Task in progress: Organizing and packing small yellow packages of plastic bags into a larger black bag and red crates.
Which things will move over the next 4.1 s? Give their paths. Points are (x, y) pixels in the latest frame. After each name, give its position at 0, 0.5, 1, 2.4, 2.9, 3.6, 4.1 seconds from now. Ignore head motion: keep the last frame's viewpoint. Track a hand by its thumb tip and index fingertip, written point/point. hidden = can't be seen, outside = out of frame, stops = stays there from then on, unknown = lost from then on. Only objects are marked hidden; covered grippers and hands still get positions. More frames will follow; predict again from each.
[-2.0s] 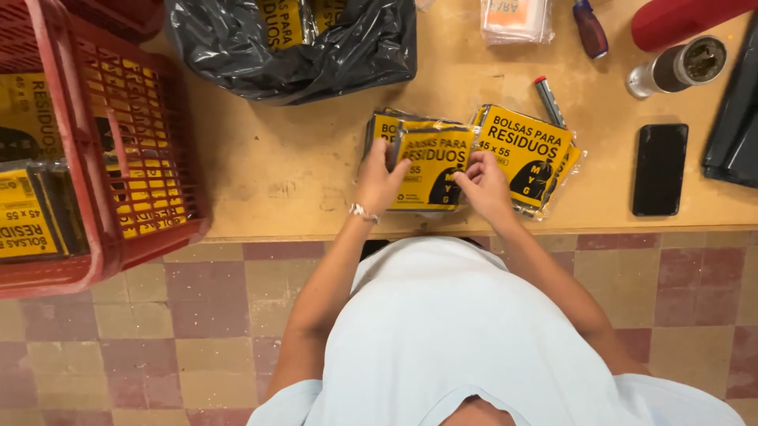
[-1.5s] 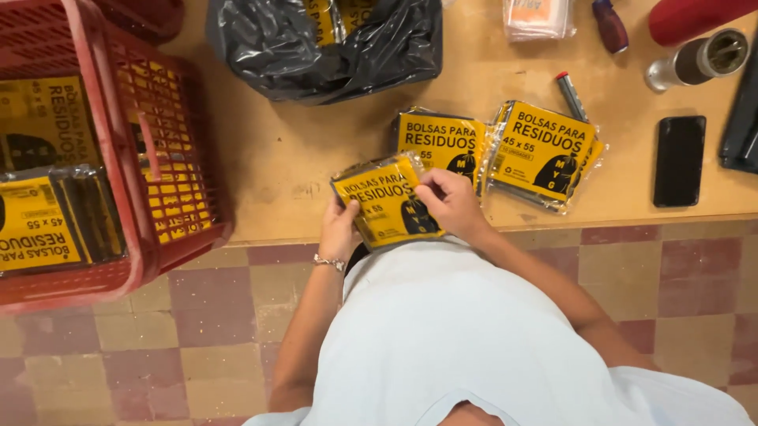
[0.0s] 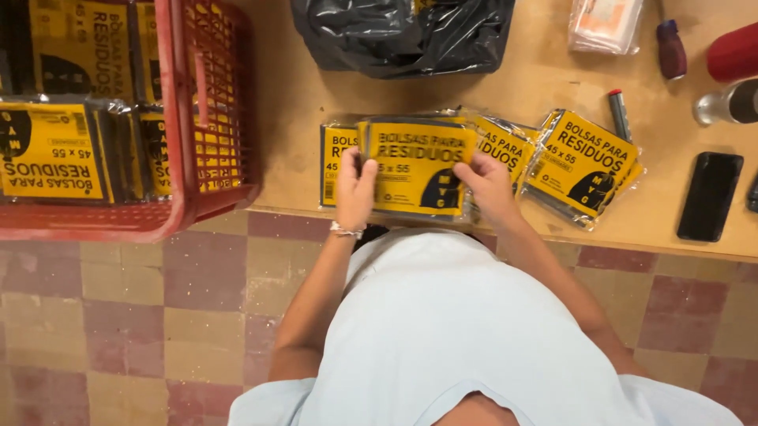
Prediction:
yellow trash bag pack: (417, 168) (367, 165) (363, 161) (363, 161) (363, 161) (363, 161) hidden
yellow trash bag pack: (500, 148) (500, 148) (489, 158) (511, 156) (606, 163) (525, 168) (366, 160)
left hand: (376, 162)/(372, 152) (342, 151)/(317, 144) (457, 149)/(436, 132) (480, 163)/(458, 129) (560, 154)/(544, 135) (483, 161)/(474, 140) (334, 157)/(309, 143)
right hand: (441, 165)/(449, 170) (415, 163)/(427, 164) (479, 192)/(476, 161) (521, 163)/(536, 154) (606, 172)/(614, 170) (541, 170)/(552, 170) (409, 159)/(423, 149)

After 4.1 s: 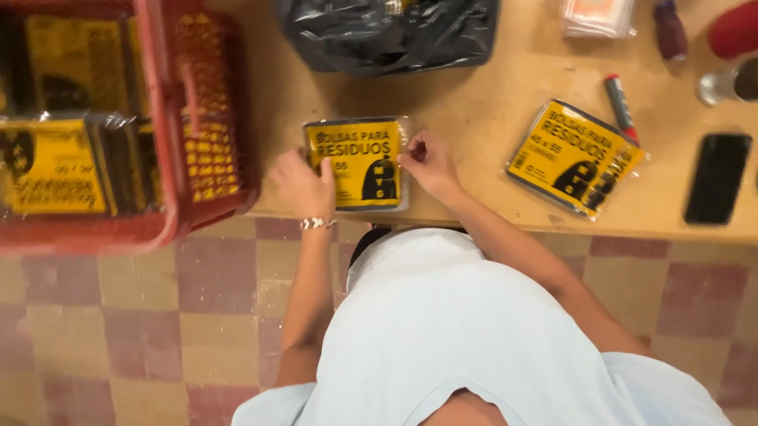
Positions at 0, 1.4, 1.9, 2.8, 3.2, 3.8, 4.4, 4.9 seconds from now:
yellow trash bag pack: (566, 154) (576, 175) (367, 171) hidden hidden hidden hidden hidden
stack of yellow packs: hidden hidden hidden (356, 206) (443, 155) outside outside outside
black plastic bag: (388, 33) (388, 33) (388, 33) (388, 33) (388, 33) (388, 33) outside outside
left hand: (327, 162)/(301, 149) (545, 168)/(537, 149) (333, 158)/(318, 151) (339, 218)/(337, 220) (416, 165)/(369, 131) outside (484, 75)/(487, 67) (474, 53)/(480, 35)
right hand: (401, 159)/(414, 148) (596, 170)/(616, 162) (405, 153)/(410, 150) (345, 213)/(353, 184) (440, 152)/(434, 119) outside outside outside

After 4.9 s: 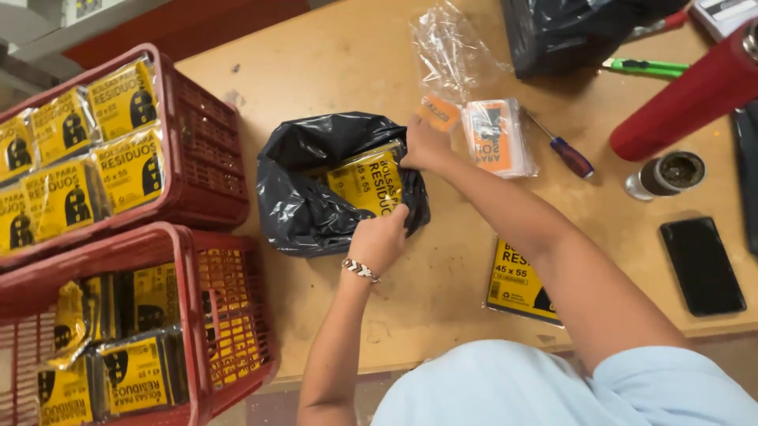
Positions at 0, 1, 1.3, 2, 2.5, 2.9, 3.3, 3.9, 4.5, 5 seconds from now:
black plastic bag: (341, 183) (329, 174) (325, 211) stops
bunch of yellow packs: (139, 374) (139, 374) (139, 374) (145, 381) (112, 386) (85, 314) (460, 308) (514, 292) hidden hidden
left hand: (402, 234)/(401, 223) (313, 297)/(283, 263) (181, 418)/(181, 416) outside outside outside/(151, 404) (440, 336)/(416, 316) (486, 292)/(451, 276) (489, 295)/(477, 285) (488, 295)/(477, 288)
right hand: (404, 162)/(410, 119) (355, 267)/(349, 254) (194, 375)/(181, 371) (139, 370)/(159, 344) (121, 378)/(129, 359) (142, 317)/(155, 290) (450, 352)/(467, 322) (548, 300)/(560, 289) (542, 301)/(550, 296) (547, 296)/(558, 296)

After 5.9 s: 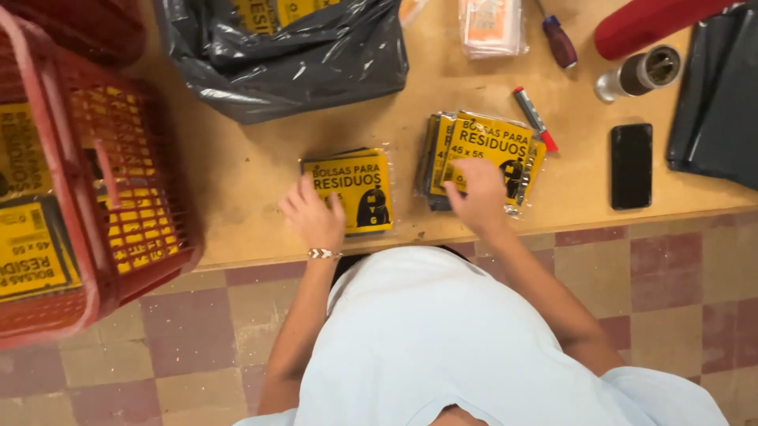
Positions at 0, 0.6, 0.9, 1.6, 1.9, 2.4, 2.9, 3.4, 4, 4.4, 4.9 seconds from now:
yellow trash bag pack: (488, 160) (482, 160) (474, 179) (353, 195) (348, 196) (348, 196) (348, 196) hidden hidden hidden hidden
yellow trash bag pack: hidden hidden hidden (480, 161) (479, 161) (483, 162) (483, 166) (354, 194) (346, 196) stops
yellow trash bag pack: hidden hidden hidden hidden hidden hidden hidden (468, 164) (474, 164) (475, 169) (449, 186)
left hand: (338, 195)/(314, 176) (454, 163)/(439, 151) (433, 175)/(421, 170) (338, 181)/(321, 171) (451, 169)/(431, 143) (465, 163)/(441, 148) (466, 169)/(453, 165) (328, 195)/(309, 190) (457, 156)/(429, 134) (447, 169)/(436, 152) (432, 165)/(428, 149)
right hand: (445, 182)/(451, 165) (472, 190)/(479, 162) (497, 172)/(513, 156) (412, 177)/(421, 161) (492, 182)/(510, 164) (495, 184)/(516, 163) (499, 182)/(525, 161) (395, 192)/(399, 187) (505, 171)/(523, 162) (510, 168)/(518, 167) (467, 192)/(480, 184)

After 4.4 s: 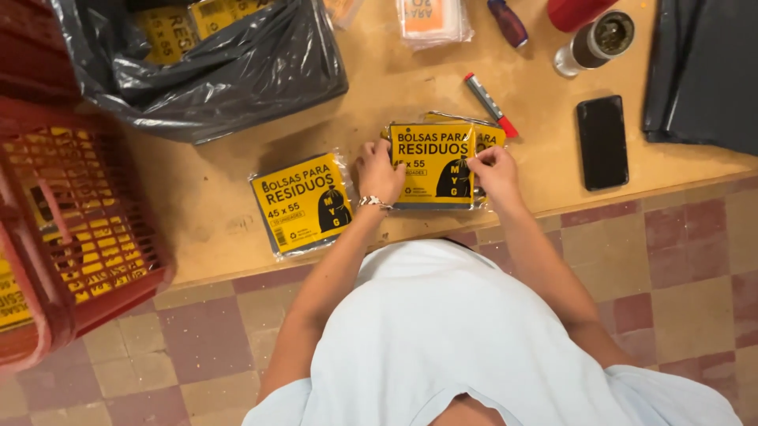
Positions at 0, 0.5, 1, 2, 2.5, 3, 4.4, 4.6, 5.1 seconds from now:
yellow trash bag pack: (432, 164) (389, 189) (304, 204) (306, 205) (306, 205) hidden hidden hidden hidden
yellow trash bag pack: hidden (393, 181) (393, 181) (460, 164) (392, 194) (238, 231) hidden hidden hidden
stack of yellow packs: hidden hidden hidden hidden hidden hidden (313, 141) (313, 145) (307, 167)
left hand: (401, 168)/(388, 152) (373, 169)/(369, 152) (273, 214)/(260, 215) (424, 174)/(418, 145) (401, 181)/(392, 161) (276, 212)/(258, 208) (305, 175)/(276, 150) (306, 180)/(270, 148) (313, 193)/(282, 169)
right hand: (468, 159)/(478, 158) (398, 195)/(410, 187) (367, 183)/(365, 172) (494, 163)/(496, 163) (467, 162)/(474, 161) (346, 182)/(348, 172) (337, 163)/(340, 138) (340, 168)/(350, 151) (336, 193)/(338, 156)

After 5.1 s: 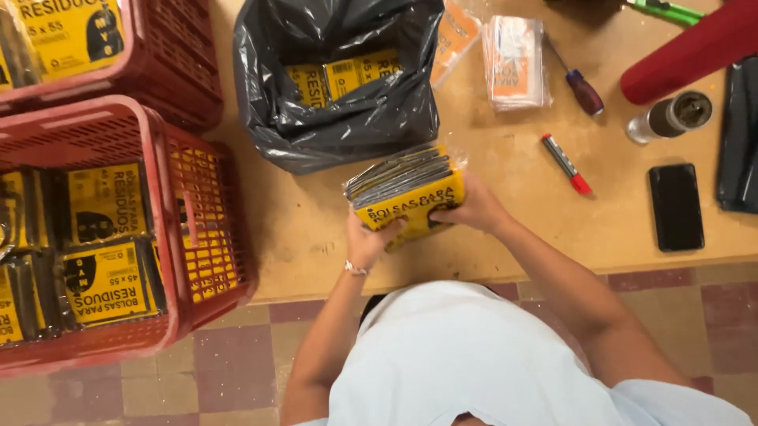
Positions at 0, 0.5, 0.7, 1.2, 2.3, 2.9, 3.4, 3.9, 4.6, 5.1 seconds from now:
stack of yellow packs: (406, 195) (438, 152) (442, 155) (437, 164) (430, 207) (428, 201) (432, 218) (437, 206) (433, 217) (432, 216)
left hand: (410, 219)/(386, 194) (423, 172)/(381, 156) (443, 197)/(407, 173) (435, 214)/(409, 195) (407, 223)/(392, 183) (411, 227)/(393, 180) (389, 203)/(404, 197) (400, 204)/(406, 198) (439, 278)/(421, 285) (442, 280)/(425, 278)
right hand: (428, 221)/(433, 188) (515, 210)/(474, 175) (485, 183)/(454, 163) (468, 192)/(474, 164) (491, 242)/(463, 164) (455, 225)/(448, 173) (456, 216)/(449, 186) (465, 194)/(449, 184) (417, 181)/(422, 179) (415, 194)/(423, 179)

